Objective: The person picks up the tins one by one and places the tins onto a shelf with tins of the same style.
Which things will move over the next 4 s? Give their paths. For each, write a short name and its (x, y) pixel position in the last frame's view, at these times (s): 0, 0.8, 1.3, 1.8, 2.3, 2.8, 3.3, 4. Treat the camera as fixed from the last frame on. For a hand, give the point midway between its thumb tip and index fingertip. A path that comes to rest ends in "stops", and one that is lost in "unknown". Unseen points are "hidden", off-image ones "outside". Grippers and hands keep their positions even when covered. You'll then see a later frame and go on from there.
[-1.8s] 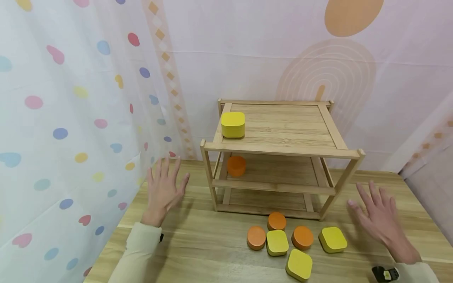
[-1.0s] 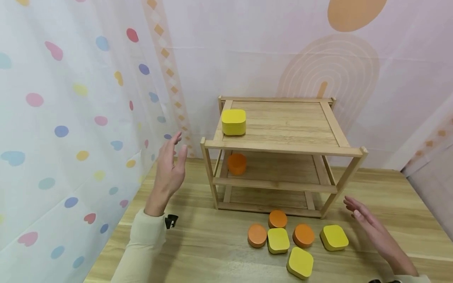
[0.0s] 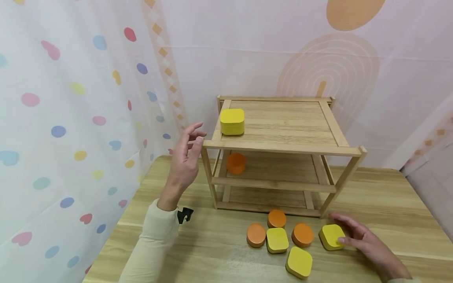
yellow square tin: (332, 237) (332, 237) (333, 237) (333, 236) (332, 235) (334, 231) (334, 225) (319, 218)
left hand: (192, 131) (204, 139) stops
right hand: (323, 223) (321, 232) (321, 233) (320, 232) (320, 231) (321, 226) (321, 220) (306, 214)

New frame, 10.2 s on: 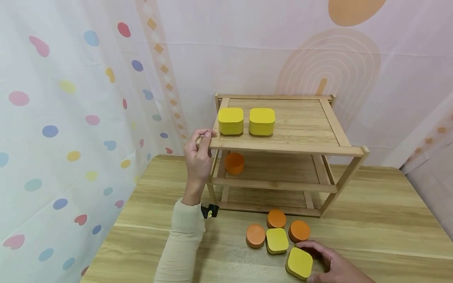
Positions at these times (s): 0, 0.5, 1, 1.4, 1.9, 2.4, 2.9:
yellow square tin: (299, 263) (300, 262) (299, 259) (300, 259) (300, 258) (302, 257) (307, 254)
right hand: (289, 256) (286, 258) (287, 255) (288, 254) (288, 253) (291, 251) (296, 246)

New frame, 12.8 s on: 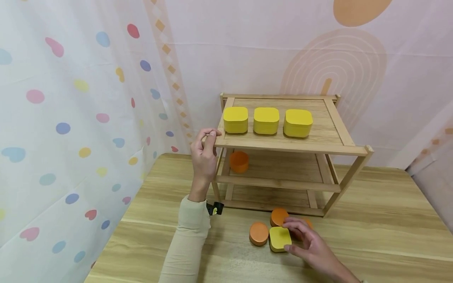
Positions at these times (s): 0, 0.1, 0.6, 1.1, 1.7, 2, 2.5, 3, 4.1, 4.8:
yellow square tin: (280, 239) (280, 239) (279, 241) (277, 244) (276, 245) (276, 245) (277, 245) (276, 245) (279, 241) (292, 215)
right hand: (272, 235) (272, 236) (268, 241) (263, 242) (262, 241) (262, 242) (263, 242) (263, 241) (266, 238) (281, 213)

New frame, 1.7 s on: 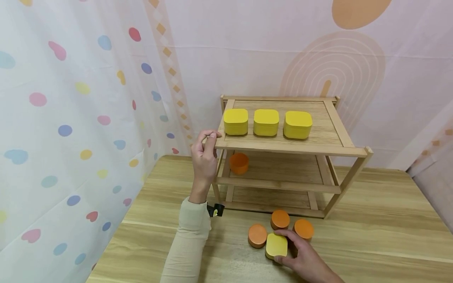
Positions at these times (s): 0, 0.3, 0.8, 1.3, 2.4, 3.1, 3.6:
yellow square tin: (277, 246) (277, 246) (277, 247) (277, 247) (280, 242) (292, 216) (302, 199)
right hand: (262, 243) (263, 244) (263, 243) (263, 243) (266, 239) (282, 214) (292, 197)

